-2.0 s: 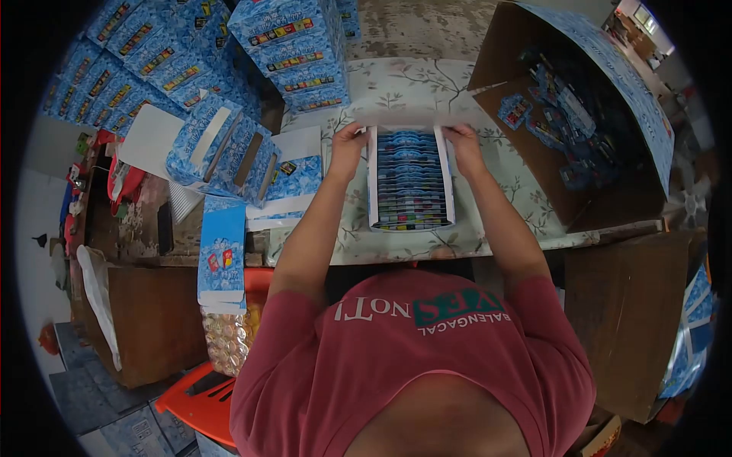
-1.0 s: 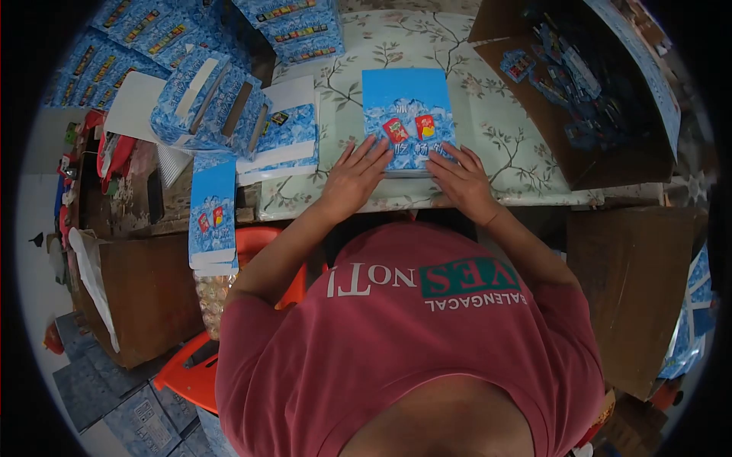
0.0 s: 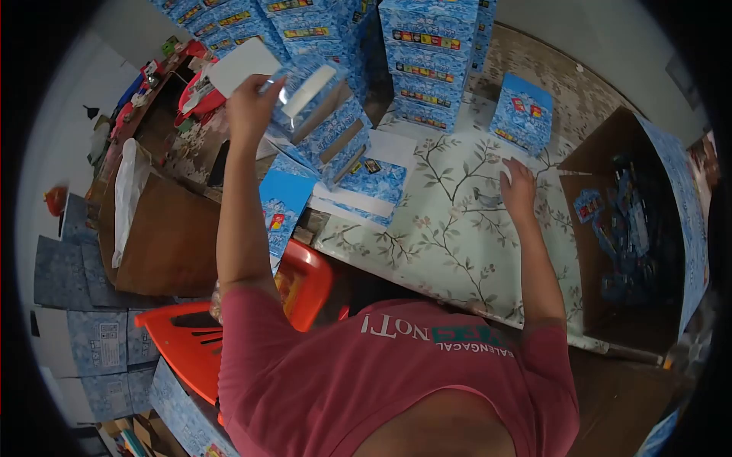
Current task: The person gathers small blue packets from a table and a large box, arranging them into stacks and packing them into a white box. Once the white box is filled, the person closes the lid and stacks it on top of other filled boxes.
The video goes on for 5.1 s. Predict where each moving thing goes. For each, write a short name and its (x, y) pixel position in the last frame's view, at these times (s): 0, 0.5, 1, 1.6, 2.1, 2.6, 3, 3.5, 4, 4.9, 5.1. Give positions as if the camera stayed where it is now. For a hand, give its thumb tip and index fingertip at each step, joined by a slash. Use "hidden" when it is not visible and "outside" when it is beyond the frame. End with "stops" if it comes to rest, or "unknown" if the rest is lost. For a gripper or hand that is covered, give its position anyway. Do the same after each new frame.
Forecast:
blue printed display box with white interior: (304, 97) (464, 223) (444, 182) (460, 186) stops
bunch of small blue packets: hidden (638, 234) (637, 225) (630, 220) (572, 268) (559, 279) (522, 285) (539, 297) (533, 296) (530, 286) (533, 286)
left hand: (283, 80)/(270, 81) (446, 269)/(449, 266) (436, 222)/(438, 218) (467, 242)/(480, 221) (520, 280)/(522, 256) (510, 291)/(512, 272) (512, 267)/(514, 259) (518, 288)/(538, 271) (505, 289)/(504, 277) (503, 280)/(510, 271) (499, 281)/(504, 271)
right hand: (503, 174)/(506, 161) (586, 256)/(592, 252) (633, 225)/(623, 221) (633, 228)/(626, 228) (570, 271)/(572, 263) (567, 279)/(571, 286) (547, 289)/(556, 285) (532, 289)/(534, 289) (547, 242)/(568, 242) (534, 254)/(539, 248) (527, 215)/(533, 207)

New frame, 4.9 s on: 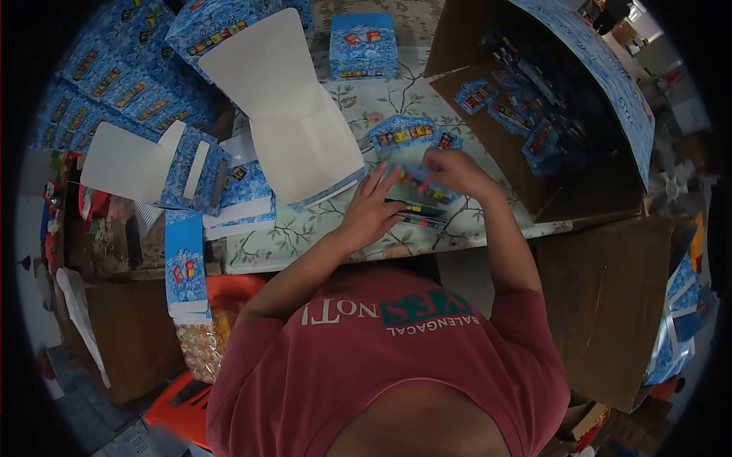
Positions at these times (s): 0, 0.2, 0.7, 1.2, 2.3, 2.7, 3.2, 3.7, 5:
blue printed display box with white interior: (308, 153) (308, 153) (308, 153) (308, 153) (308, 153) (308, 153) (308, 153) (308, 153) (342, 142)
bunch of small blue packets: (420, 208) (422, 208) (410, 198) (416, 211) (412, 186) (418, 196) (422, 203) (409, 190) (328, 160)
left hand: (400, 213)/(402, 202) (400, 216)/(400, 204) (390, 210)/(390, 197) (397, 218)/(397, 205) (402, 202)/(402, 185) (402, 213)/(402, 196) (402, 229)/(401, 215) (368, 208)/(323, 168) (286, 154)/(291, 152)
right hand: (425, 171)/(428, 162) (403, 137)/(408, 126) (418, 175)/(425, 171) (414, 165)/(421, 148) (481, 109)/(479, 98) (444, 158)/(440, 153) (438, 180)/(435, 178) (425, 219)/(428, 179) (353, 124)/(356, 102)

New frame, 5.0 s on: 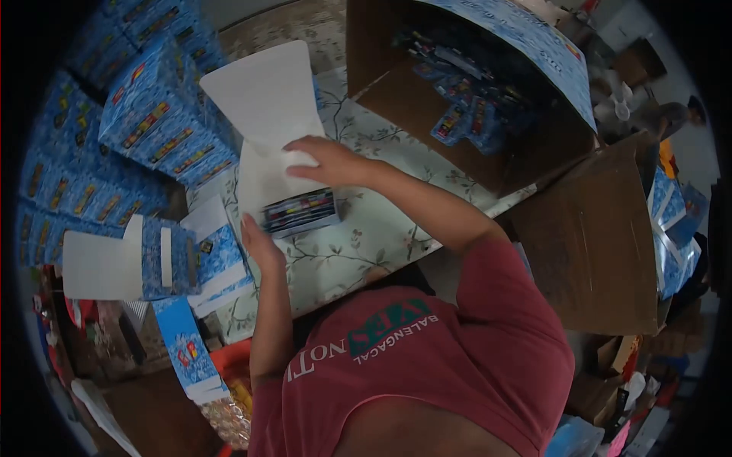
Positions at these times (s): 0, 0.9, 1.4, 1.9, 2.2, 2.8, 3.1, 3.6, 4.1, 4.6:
blue printed display box with white interior: (289, 189) (267, 190) (267, 190) (267, 190) (267, 190) (267, 190) (267, 190) (267, 190) (277, 197) (273, 192)
bunch of small blue packets: (300, 213) (300, 213) (300, 213) (300, 213) (300, 213) (300, 213) (300, 213) (300, 213) (279, 214) (282, 215)
bunch of small blue packets: hidden (502, 100) (490, 106) (439, 137) (374, 197) (380, 205) (382, 209) (379, 204) (256, 182) (272, 193)
left hand: (242, 217)/(247, 212) (321, 212)/(312, 186) (348, 234)/(350, 210) (370, 220)/(364, 196) (376, 216)/(327, 184) (379, 221)/(337, 174) (378, 231)/(341, 178) (375, 230)/(351, 188) (279, 214)/(267, 202) (280, 217)/(270, 206)
right hand: (292, 171)/(289, 148) (506, 109)/(500, 104) (511, 102)/(504, 97) (459, 138)/(457, 130) (397, 195)/(386, 177) (398, 218)/(392, 178) (393, 233)/(384, 194) (394, 228)/(398, 192) (269, 184)/(262, 151) (235, 196)/(253, 188)

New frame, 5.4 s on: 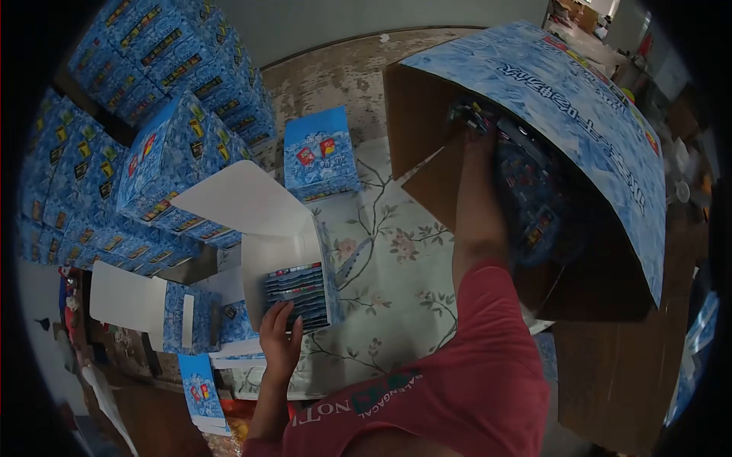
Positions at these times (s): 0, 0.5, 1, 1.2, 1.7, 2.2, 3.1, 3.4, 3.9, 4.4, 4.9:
bunch of small blue packets: (476, 119) (488, 148) (434, 278) (419, 298) (417, 308) (421, 327) (397, 349) (403, 351) (383, 342) (386, 330) (368, 355)
left hand: (299, 322)/(291, 307) (298, 321)/(289, 306) (400, 345)/(382, 309) (412, 328)/(387, 284) (392, 340)/(381, 312) (390, 345)/(385, 323) (380, 377)/(376, 354) (385, 368)/(382, 342) (371, 364)/(359, 345) (363, 363)/(362, 339) (367, 369)/(333, 330)
right hand: (492, 120)/(485, 119) (494, 152)/(500, 147) (452, 299)/(453, 284) (442, 309)/(449, 288) (422, 264)/(430, 249) (464, 314)/(463, 312) (421, 324)/(431, 311) (405, 340)/(410, 321) (445, 334)/(453, 330) (445, 301)/(453, 296) (387, 375)/(386, 342)

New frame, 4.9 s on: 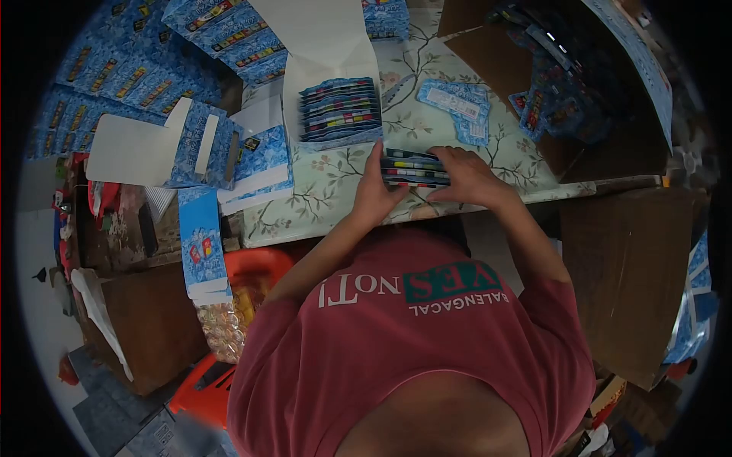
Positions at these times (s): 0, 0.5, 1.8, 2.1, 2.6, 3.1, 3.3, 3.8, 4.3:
bunch of small blue packets: (414, 168) (378, 43) (365, 106) (365, 110) (367, 112) (372, 107) stops
small bunch of blue packets: (455, 106) (455, 106) (455, 106) (478, 107) (479, 110) (475, 110) (503, 106) (451, 75) (341, 82)
left hand: (408, 189)/(378, 141) (298, 105)/(278, 87) (349, 99)/(334, 96) (384, 100)/(355, 97) (383, 96)/(358, 85) (372, 106)/(350, 77) (376, 107)/(352, 74) (372, 115)/(352, 85) (367, 122)/(352, 93)
right hand: (434, 189)/(436, 152) (388, 69)/(402, 44) (449, 91)/(459, 86) (484, 93)/(490, 96) (497, 91)/(490, 89) (468, 130)/(471, 113) (503, 125)/(507, 112) (476, 82)/(472, 74) (369, 73)/(365, 68)

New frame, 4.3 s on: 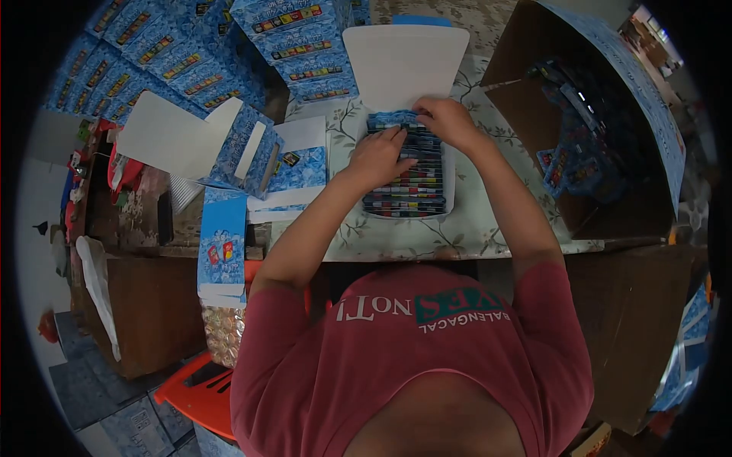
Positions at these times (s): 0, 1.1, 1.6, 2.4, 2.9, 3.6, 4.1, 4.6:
left hand: (412, 162)/(401, 131) (356, 160)/(350, 139) (357, 157)/(351, 143) (382, 124)/(376, 123) (346, 168)/(353, 164) (341, 178)/(339, 170) (340, 177)/(339, 171) unknown
right hand: (421, 115)/(417, 109) (453, 152)/(462, 167) (417, 118)/(417, 118) (427, 127)/(430, 124) (412, 216)/(409, 205) (401, 225)/(398, 204) (399, 224)/(400, 202) (393, 215)/(398, 183)

